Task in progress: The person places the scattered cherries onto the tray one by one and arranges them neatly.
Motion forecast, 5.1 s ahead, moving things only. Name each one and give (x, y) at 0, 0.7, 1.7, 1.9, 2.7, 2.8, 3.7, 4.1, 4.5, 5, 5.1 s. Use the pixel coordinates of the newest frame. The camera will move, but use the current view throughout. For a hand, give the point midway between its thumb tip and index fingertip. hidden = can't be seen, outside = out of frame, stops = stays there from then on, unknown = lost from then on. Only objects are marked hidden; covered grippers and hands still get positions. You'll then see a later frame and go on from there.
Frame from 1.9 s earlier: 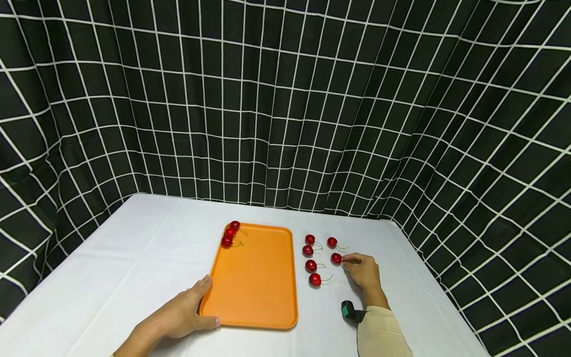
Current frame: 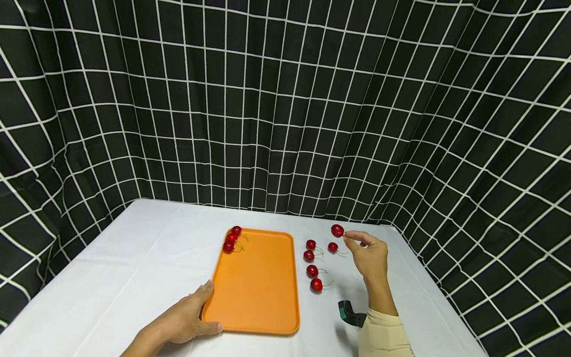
red cherry with stem: (337, 230) (297, 226) (246, 239) (240, 242) (227, 257) stops
right hand: (352, 237) (311, 230) (258, 240) (253, 244) (240, 257) (239, 258) (238, 257) (245, 249) (271, 226) (311, 208) (323, 207)

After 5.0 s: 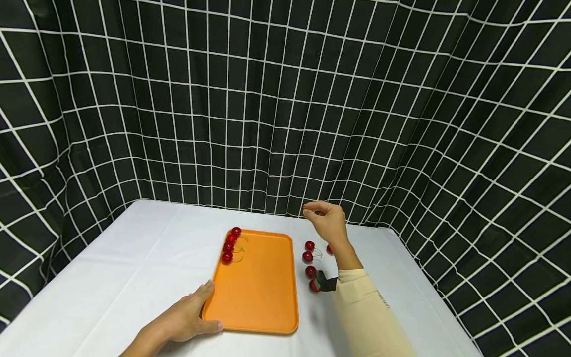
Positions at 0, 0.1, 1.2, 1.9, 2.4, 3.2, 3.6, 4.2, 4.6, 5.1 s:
red cherry with stem: (329, 250) (329, 250) (329, 250) (331, 250) (332, 249) (313, 226) (288, 224) (247, 232) (230, 247) (226, 263)
right hand: (311, 210) (322, 209) (347, 250) (345, 257) (347, 255) (328, 233) (303, 231) (262, 237) (247, 249) (241, 264)

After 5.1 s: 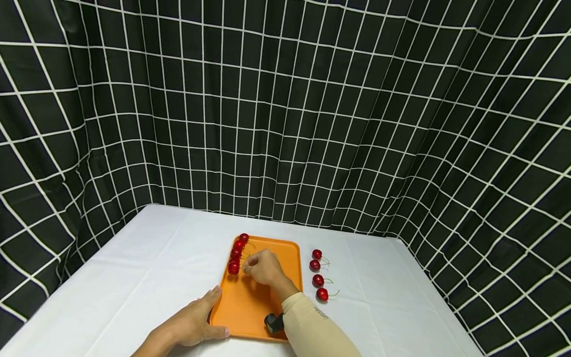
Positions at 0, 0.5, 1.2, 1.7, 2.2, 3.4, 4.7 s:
red cherry with stem: (322, 295) (322, 295) (322, 295) (322, 295) (322, 295) (323, 289) (299, 247)
right hand: (249, 270) (246, 273) (256, 256) (323, 254) (343, 280) (339, 290) (316, 251)

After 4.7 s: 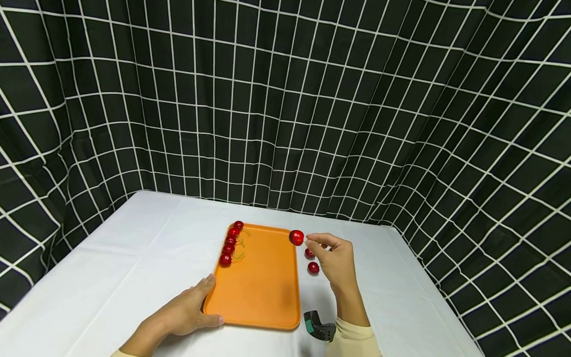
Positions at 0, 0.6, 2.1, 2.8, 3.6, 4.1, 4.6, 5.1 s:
red cherry with stem: (296, 237) (267, 236) (223, 271) stops
right hand: (313, 241) (283, 240) (238, 270) (240, 266) (306, 236) (342, 234) (340, 246) (329, 263)

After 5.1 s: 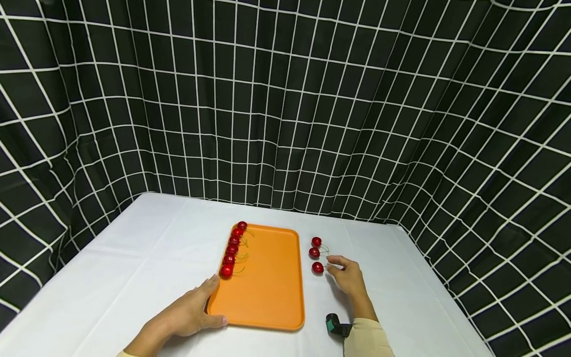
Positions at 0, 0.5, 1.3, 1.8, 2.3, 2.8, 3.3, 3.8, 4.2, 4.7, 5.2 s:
red cherry with stem: (318, 268) (318, 268) (330, 246) (336, 232) (328, 229) (306, 230) (266, 235) (243, 248) (231, 267) (226, 280) (223, 285)
right hand: (333, 263) (332, 269) (345, 249) (352, 236) (346, 233) (324, 234) (284, 238) (260, 250) (247, 268) (241, 279) (238, 282)

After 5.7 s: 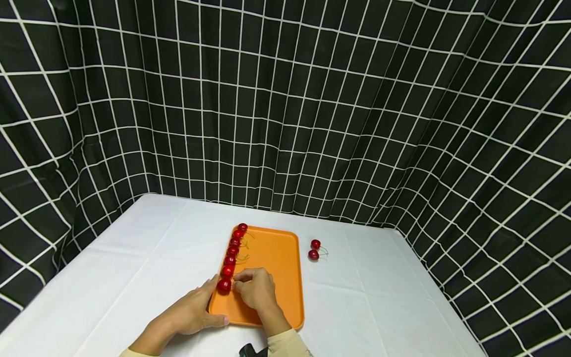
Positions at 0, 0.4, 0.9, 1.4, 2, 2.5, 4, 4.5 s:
red cherry with stem: (313, 255) (313, 255) (313, 255) (313, 255) (313, 255) (313, 255) (332, 240) (322, 245)
right hand: (239, 283) (251, 269) (300, 233) (325, 236) (328, 250) (326, 257) (347, 243) (337, 249)

